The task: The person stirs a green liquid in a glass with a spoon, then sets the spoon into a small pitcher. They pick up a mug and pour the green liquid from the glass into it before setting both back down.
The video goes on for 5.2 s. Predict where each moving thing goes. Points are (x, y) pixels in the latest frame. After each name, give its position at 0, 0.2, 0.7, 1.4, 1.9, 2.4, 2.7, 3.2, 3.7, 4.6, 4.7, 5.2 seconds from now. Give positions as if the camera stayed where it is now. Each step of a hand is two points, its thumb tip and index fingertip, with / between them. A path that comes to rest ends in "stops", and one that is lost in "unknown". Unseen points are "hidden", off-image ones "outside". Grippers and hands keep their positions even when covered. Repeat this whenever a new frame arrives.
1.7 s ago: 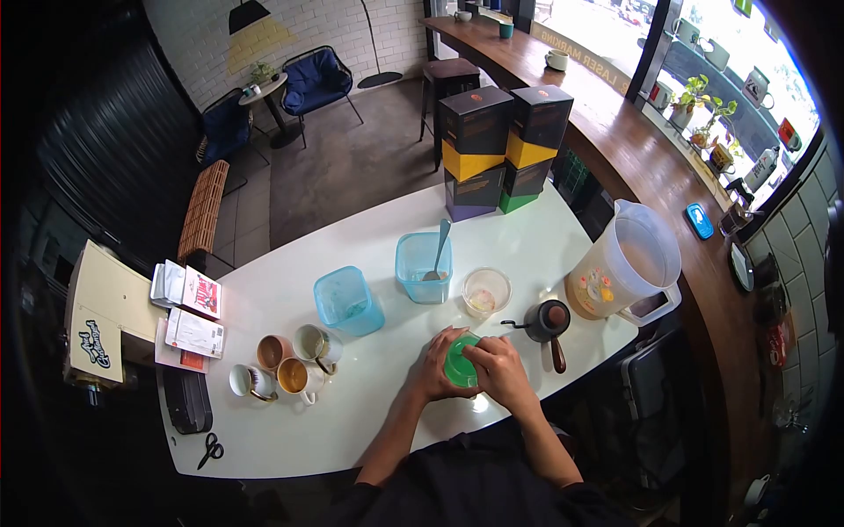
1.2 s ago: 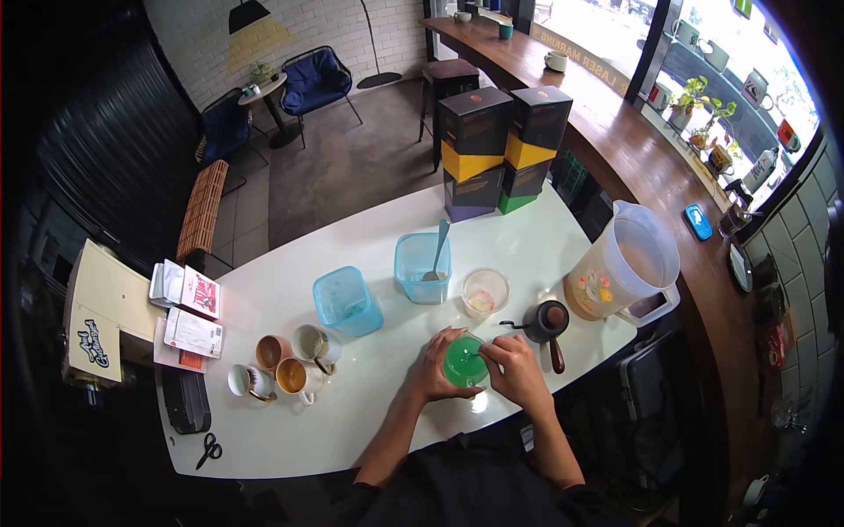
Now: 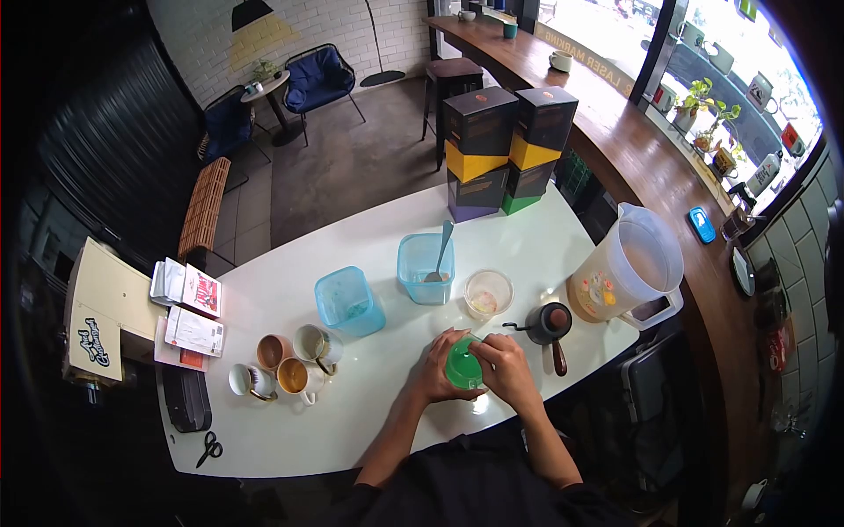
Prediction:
right hand: (473, 353)/(469, 345) (485, 346)/(481, 338) (476, 353)/(472, 347) (478, 356)/(474, 349) (489, 347)/(487, 339) (481, 352)/(474, 346) (487, 347)/(485, 338) (479, 354)/(470, 348) (484, 360)/(480, 355) (475, 360)/(470, 354) (479, 358)/(471, 348) (483, 358)/(480, 352)

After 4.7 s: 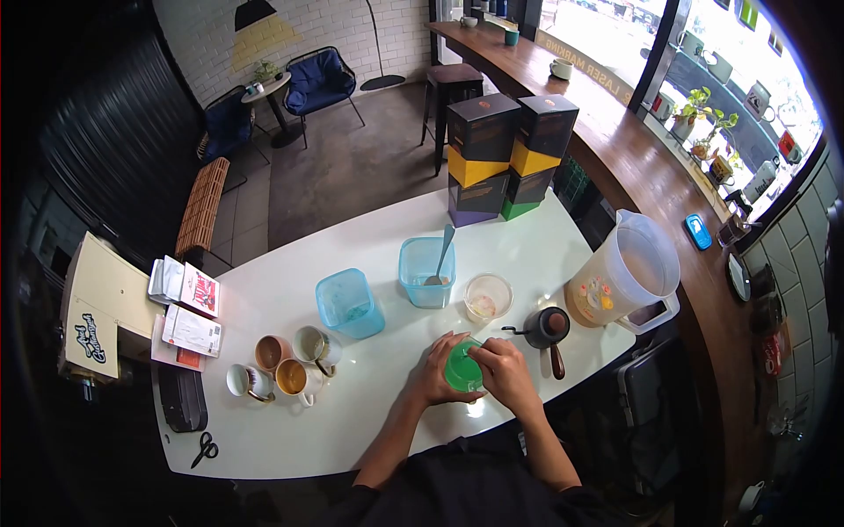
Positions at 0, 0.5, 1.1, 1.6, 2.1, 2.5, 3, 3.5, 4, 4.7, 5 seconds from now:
right hand: (479, 361)/(471, 351) (483, 361)/(479, 354) (483, 355)/(483, 351) (491, 347)/(490, 342) (488, 352)/(487, 347) (488, 350)/(488, 347) (492, 345)/(492, 342) (489, 348)/(490, 346) (488, 353)/(488, 351) (481, 357)/(482, 355) (478, 351)/(477, 343)

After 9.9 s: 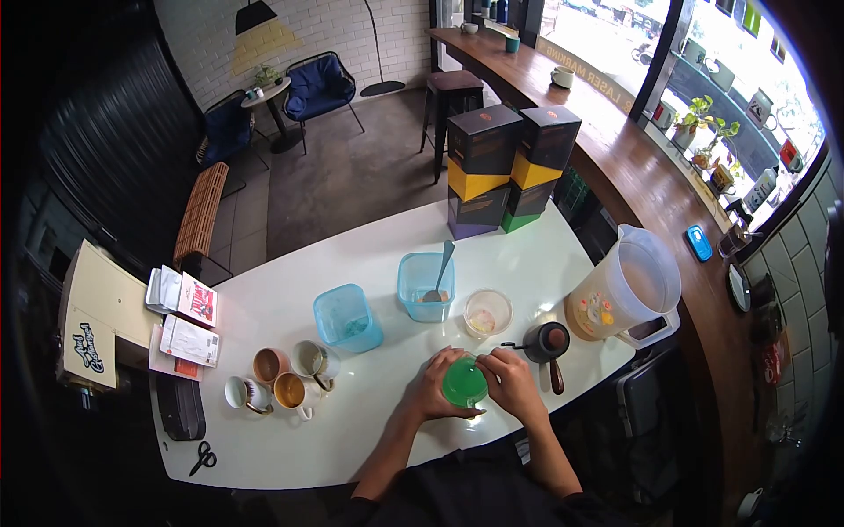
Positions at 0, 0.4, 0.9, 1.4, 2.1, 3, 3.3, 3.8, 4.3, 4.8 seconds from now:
metal spoon: (476, 361) (466, 372) (475, 372) (470, 363) (470, 363) (478, 368) (487, 367) (493, 378) (506, 371) (554, 362)
right hand: (481, 366)/(478, 359) (471, 376)/(467, 369) (482, 373)/(480, 367) (475, 368)/(472, 360) (474, 367)/(471, 361) (483, 370)/(478, 363) (501, 366)/(497, 361) (519, 373)/(513, 369) (539, 365)/(529, 365) (581, 369)/(572, 366)

